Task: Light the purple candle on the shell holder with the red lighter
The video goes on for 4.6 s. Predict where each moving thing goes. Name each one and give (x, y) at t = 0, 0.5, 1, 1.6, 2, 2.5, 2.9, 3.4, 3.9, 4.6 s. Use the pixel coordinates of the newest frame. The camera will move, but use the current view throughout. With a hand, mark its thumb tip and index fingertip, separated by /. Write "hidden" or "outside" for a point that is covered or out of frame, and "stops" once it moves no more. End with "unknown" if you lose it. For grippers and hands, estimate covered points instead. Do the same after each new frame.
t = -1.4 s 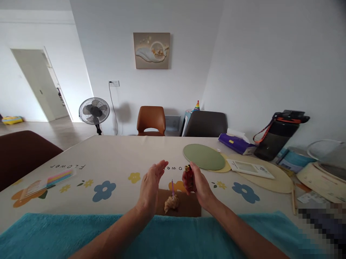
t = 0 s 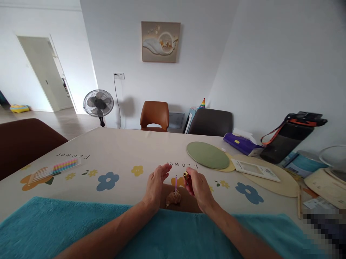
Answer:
red lighter: (188, 179) (185, 180) (184, 180) (184, 179) (183, 180) (197, 173) (203, 173) (203, 172) (198, 173) (186, 179)
right hand: (187, 167)/(187, 185) (185, 169)/(189, 187) (185, 169)/(190, 186) (185, 169)/(190, 186) (183, 170)/(190, 186) (198, 160)/(194, 176) (205, 161)/(201, 175) (204, 161)/(199, 175) (197, 159)/(195, 178) (186, 165)/(189, 186)

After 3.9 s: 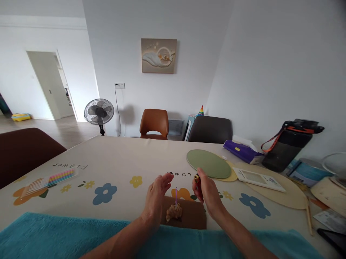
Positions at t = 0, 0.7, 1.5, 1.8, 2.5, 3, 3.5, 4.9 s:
red lighter: (198, 184) (186, 191) stops
right hand: (197, 168)/(196, 189) (185, 176)/(189, 199) (184, 177)/(192, 197) stops

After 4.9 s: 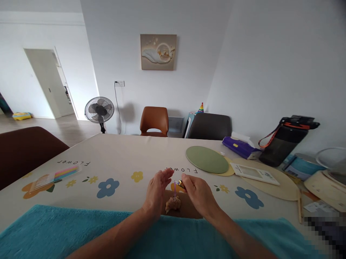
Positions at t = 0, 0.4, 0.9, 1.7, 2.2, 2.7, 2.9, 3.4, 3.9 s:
red lighter: (182, 184) (184, 183) (202, 176) (201, 177) (200, 177) (182, 182) (183, 182) (183, 184) (206, 173)
right hand: (183, 173)/(191, 190) (183, 172)/(193, 187) (206, 165)/(200, 177) (202, 166)/(199, 180) (201, 165)/(197, 180) (182, 169)/(190, 187) (182, 169)/(189, 187) (182, 171)/(191, 187) (211, 163)/(203, 173)

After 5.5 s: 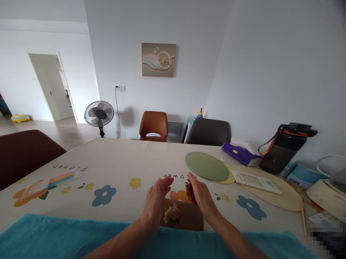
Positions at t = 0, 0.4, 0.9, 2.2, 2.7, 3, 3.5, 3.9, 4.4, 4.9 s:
red lighter: (189, 189) (182, 191) (180, 192) (207, 182) (207, 181) (207, 181) (206, 181) (188, 188) (180, 192) (181, 193)
right hand: (189, 171)/(190, 192) (180, 176)/(186, 197) (180, 179)/(187, 197) (212, 171)/(203, 182) (212, 171)/(204, 183) (212, 171)/(204, 183) (211, 170)/(204, 182) (186, 172)/(188, 192) (179, 178)/(186, 198) (180, 180)/(188, 199)

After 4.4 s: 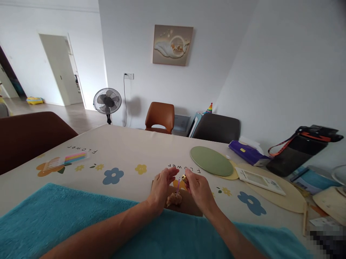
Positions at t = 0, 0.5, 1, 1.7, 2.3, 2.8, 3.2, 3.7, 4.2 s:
red lighter: (186, 181) (186, 182) (209, 176) (219, 176) (218, 176) (217, 176) (215, 175) (195, 180) (188, 180)
right hand: (186, 168)/(191, 187) (187, 171)/(193, 188) (212, 165)/(207, 176) (225, 166)/(217, 175) (223, 167)/(215, 176) (221, 166)/(215, 177) (220, 164)/(213, 175) (195, 165)/(194, 186) (188, 168)/(193, 187)

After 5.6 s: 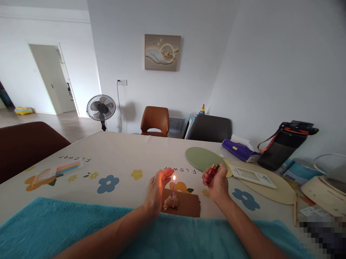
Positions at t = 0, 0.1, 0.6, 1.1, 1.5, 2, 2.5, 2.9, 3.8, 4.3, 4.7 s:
red lighter: (212, 172) (217, 174) (215, 173) (211, 174) (207, 173) (184, 181) (180, 183) (180, 184) (213, 174) stops
right hand: (220, 162)/(211, 171) (224, 165)/(216, 172) (221, 165)/(214, 174) (215, 163)/(209, 174) (210, 162)/(204, 174) (183, 168)/(189, 187) (180, 171)/(187, 188) (180, 173)/(187, 189) (216, 164)/(211, 174) stops

